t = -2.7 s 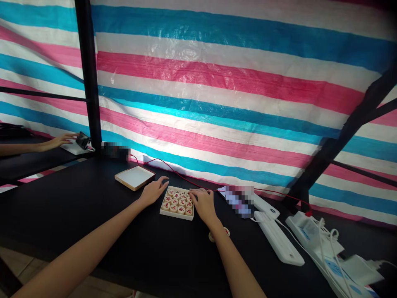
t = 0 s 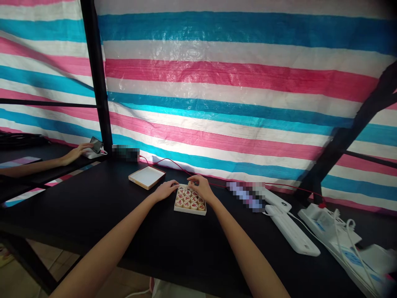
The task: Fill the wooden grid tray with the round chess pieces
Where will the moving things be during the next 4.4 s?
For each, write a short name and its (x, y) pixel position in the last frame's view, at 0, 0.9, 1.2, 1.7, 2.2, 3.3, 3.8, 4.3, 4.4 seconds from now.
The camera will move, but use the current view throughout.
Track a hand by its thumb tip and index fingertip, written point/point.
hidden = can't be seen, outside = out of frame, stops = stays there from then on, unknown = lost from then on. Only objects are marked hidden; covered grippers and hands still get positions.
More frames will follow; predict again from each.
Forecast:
yellow printed box lid: (147, 177) (147, 177) (147, 177) (147, 177) (147, 177) (181, 167) (190, 196) (192, 199) (192, 200)
square tray of chess pieces: (190, 200) (190, 199) (190, 199) (190, 200) (189, 201) (197, 210) stops
round wooden chess piece: hidden (230, 221) (229, 222) (187, 184) (182, 187) hidden hidden hidden hidden
left hand: (179, 185)/(179, 187) (179, 185)/(179, 186) (179, 186)/(179, 186) (179, 184)/(179, 187) (180, 185)/(179, 187) (164, 164)/(167, 167) (182, 186)/(179, 177) (186, 191)/(185, 183) (187, 192)/(185, 182)
right hand: (190, 184)/(188, 180) (226, 221)/(220, 216) (227, 223)/(222, 218) (184, 186)/(183, 182) (184, 186)/(180, 186) (206, 184)/(205, 175) (200, 194)/(204, 180) unknown

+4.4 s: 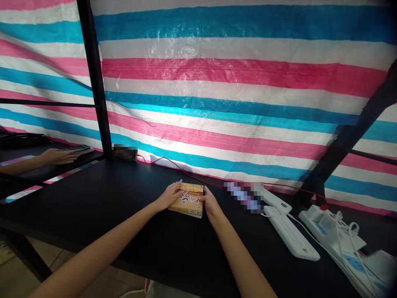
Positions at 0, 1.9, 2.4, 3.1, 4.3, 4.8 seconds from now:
yellow printed box lid: (188, 199) (183, 196) (177, 187) (153, 177) (145, 181) (145, 181)
square tray of chess pieces: (180, 209) (180, 209) (180, 209) (182, 198) stops
right hand: (199, 199)/(198, 182) (194, 188)/(199, 185) (204, 181)/(198, 174) (195, 193)/(191, 190) (197, 190)/(194, 187) (195, 193)/(194, 190)

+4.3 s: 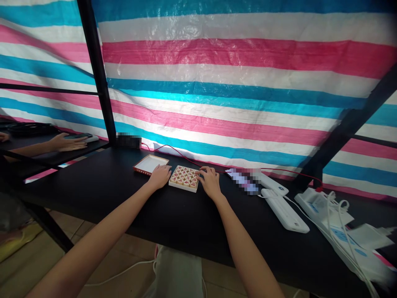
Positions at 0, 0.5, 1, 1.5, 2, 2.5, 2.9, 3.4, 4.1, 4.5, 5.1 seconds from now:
round wooden chess piece: (197, 173) (197, 174) (204, 170) (205, 173) (205, 175) stops
round wooden chess piece: hidden hidden hidden hidden (197, 176) (210, 172) (211, 179) hidden hidden (210, 179) (210, 179)
round wooden chess piece: hidden hidden hidden hidden hidden hidden hidden hidden (200, 174) (213, 172) (215, 180)
right hand: (198, 174)/(195, 172) (197, 177)/(195, 175) (205, 171)/(204, 170) (196, 175)/(194, 173) (197, 175)/(196, 175) (211, 171)/(212, 168) (211, 179)/(211, 176) (202, 179)/(190, 167) (200, 176)/(197, 174) (213, 171)/(212, 172) (216, 179)/(214, 177)

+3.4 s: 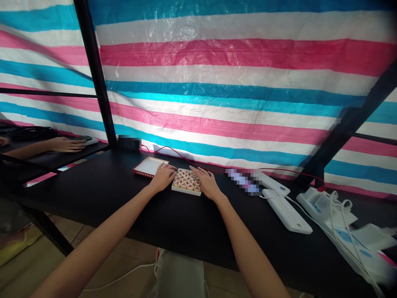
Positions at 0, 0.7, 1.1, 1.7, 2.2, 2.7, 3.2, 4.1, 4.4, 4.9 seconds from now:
round wooden chess piece: hidden (200, 175) (213, 173) (215, 181) stops
round wooden chess piece: hidden hidden hidden hidden hidden hidden (195, 176) (196, 176) (201, 172) (223, 178)
right hand: (202, 180)/(190, 168) (200, 177)/(197, 175) (213, 172)/(212, 173) (216, 180)/(215, 178) (213, 181)/(214, 175) (200, 178)/(194, 174) (195, 177)/(193, 175) (195, 178)/(194, 175) (203, 171)/(202, 169) (226, 178)/(221, 177)

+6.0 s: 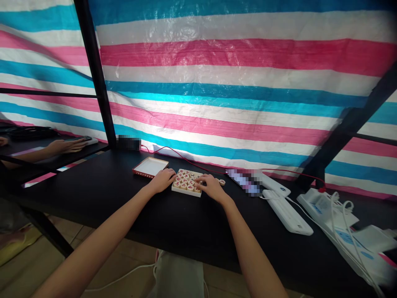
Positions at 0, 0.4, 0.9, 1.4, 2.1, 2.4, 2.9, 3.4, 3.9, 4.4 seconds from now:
round wooden chess piece: (197, 183) (200, 181) (220, 176) (230, 180) (225, 185) (213, 187) (206, 183) stops
right hand: (196, 183)/(194, 181) (197, 182)/(197, 181) (222, 174)/(217, 173) (232, 180)/(229, 179) (226, 184)/(225, 184) (214, 188)/(217, 185) (208, 182)/(210, 182) (206, 182)/(208, 182) (196, 186)/(194, 185) (197, 191)/(197, 186)

